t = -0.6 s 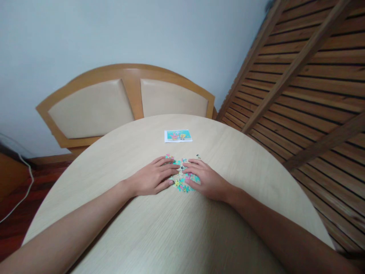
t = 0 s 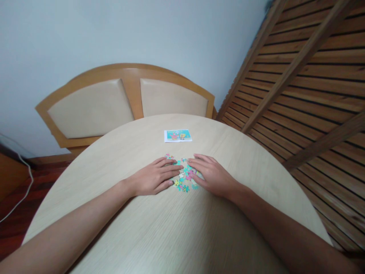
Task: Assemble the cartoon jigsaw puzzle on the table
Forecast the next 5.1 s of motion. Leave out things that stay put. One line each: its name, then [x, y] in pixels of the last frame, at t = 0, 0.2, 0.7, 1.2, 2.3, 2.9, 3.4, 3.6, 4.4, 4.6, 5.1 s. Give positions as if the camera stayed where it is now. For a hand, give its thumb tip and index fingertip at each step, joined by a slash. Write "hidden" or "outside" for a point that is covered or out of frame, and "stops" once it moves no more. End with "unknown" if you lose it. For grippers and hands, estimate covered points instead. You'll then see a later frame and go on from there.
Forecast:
pile of colorful jigsaw pieces: [184, 175] [184, 174] [181, 174] [178, 173] [179, 174] [179, 174] [179, 172] stops
left hand: [173, 183]/[183, 175] [173, 183]/[184, 177] [167, 165]/[171, 165] [161, 162]/[164, 161] [156, 158]/[160, 156] [156, 159]/[161, 157] [170, 176]/[174, 172] [170, 176]/[173, 174] [170, 176]/[173, 174] [171, 176]/[173, 176] [164, 164]/[167, 163]
right hand: [191, 174]/[185, 165] [197, 169]/[196, 161] [192, 174]/[191, 169] [188, 180]/[187, 179] [201, 160]/[197, 158] [193, 169]/[188, 166] [185, 193]/[179, 187] [185, 192]/[181, 188] [185, 182]/[180, 177] [184, 189]/[177, 184] [185, 191]/[177, 187]

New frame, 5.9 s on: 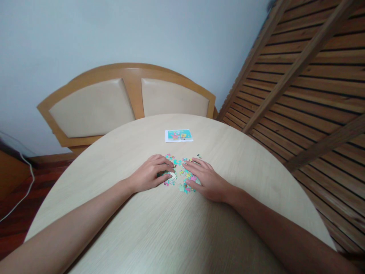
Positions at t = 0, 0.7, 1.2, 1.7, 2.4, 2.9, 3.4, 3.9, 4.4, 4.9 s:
pile of colorful jigsaw pieces: [180, 173] [179, 171] [179, 171] [179, 172] [180, 172] [178, 175] [180, 177] [179, 181] [183, 183] [183, 178]
left hand: [173, 176]/[175, 174] [170, 174]/[172, 175] [169, 174]/[174, 175] [169, 170]/[175, 169] [157, 159]/[160, 159] [157, 159]/[160, 158] [170, 169]/[170, 158] [175, 186]/[178, 165] [179, 204]/[187, 174] [179, 183]/[181, 164]
right hand: [186, 182]/[181, 166] [185, 194]/[179, 191] [186, 190]/[179, 184] [185, 190]/[178, 179] [187, 188]/[187, 164] [185, 206]/[179, 176] [181, 209]/[176, 179] [184, 206]/[176, 179] [190, 179]/[190, 159] [184, 193]/[185, 163]

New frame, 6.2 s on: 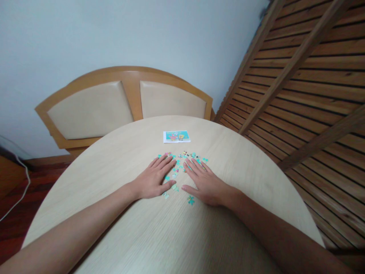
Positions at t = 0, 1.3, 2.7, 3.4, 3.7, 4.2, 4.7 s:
pile of colorful jigsaw pieces: [180, 174] [179, 168] [181, 165] [180, 162] [182, 164] [182, 161] [181, 160]
left hand: [175, 182]/[177, 162] [170, 192]/[179, 164] [174, 182]/[172, 159] [181, 172]/[177, 152] [181, 168]/[181, 153] [180, 173]/[181, 154] [184, 173]/[179, 149]
right hand: [181, 188]/[184, 165] [177, 189]/[177, 184] [186, 171]/[195, 153] [181, 173]/[181, 154] [181, 179]/[178, 157] [185, 164]/[189, 152] [179, 182]/[186, 154]

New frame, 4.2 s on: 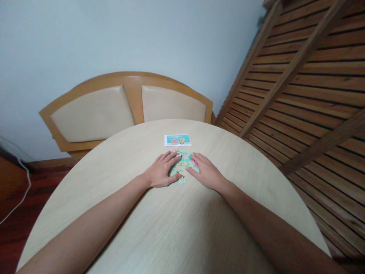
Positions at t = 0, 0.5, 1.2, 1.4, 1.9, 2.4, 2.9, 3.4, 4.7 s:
pile of colorful jigsaw pieces: [183, 164] [182, 164] [183, 162] [180, 163] [182, 162] [180, 160] [181, 161] [183, 161] [179, 158]
left hand: [181, 177]/[181, 158] [185, 177]/[179, 153] [179, 168]/[182, 157] [175, 171]/[178, 155] [177, 172]/[180, 156] [177, 172]/[177, 154] [182, 173]/[178, 152] [175, 171]/[174, 155] [187, 192]/[192, 181]
right hand: [186, 168]/[189, 156] [180, 186]/[187, 157] [185, 169]/[186, 154] [184, 176]/[182, 159] [181, 201]/[178, 171] [184, 182]/[189, 159] [185, 179]/[185, 158] [192, 169]/[191, 154] [194, 182]/[190, 183]

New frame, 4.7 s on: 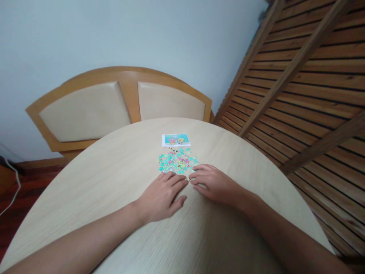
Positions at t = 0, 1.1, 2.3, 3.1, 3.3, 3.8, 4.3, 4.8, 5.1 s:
left hand: [186, 197]/[191, 184] [175, 179]/[179, 177] [178, 184]/[185, 173] [182, 195]/[188, 194] [181, 190]/[186, 190] [182, 191]/[187, 190] [182, 193]/[190, 190] stops
right hand: [194, 185]/[189, 187] [195, 174]/[192, 171] [188, 182]/[181, 171] [193, 180]/[187, 175] [193, 184]/[188, 181] [191, 186]/[188, 183] [192, 187]/[191, 184] stops

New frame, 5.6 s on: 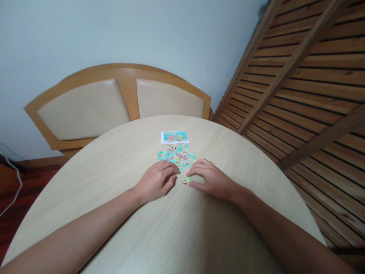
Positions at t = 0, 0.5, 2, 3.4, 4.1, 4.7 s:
left hand: [175, 177]/[180, 174] [173, 174]/[177, 170] [177, 182]/[185, 178] [168, 160]/[169, 150] [164, 156]/[162, 148] [168, 183]/[158, 192]
right hand: [189, 183]/[187, 178] [190, 179]/[186, 178] [188, 179]/[183, 168] [190, 177]/[189, 173] stops

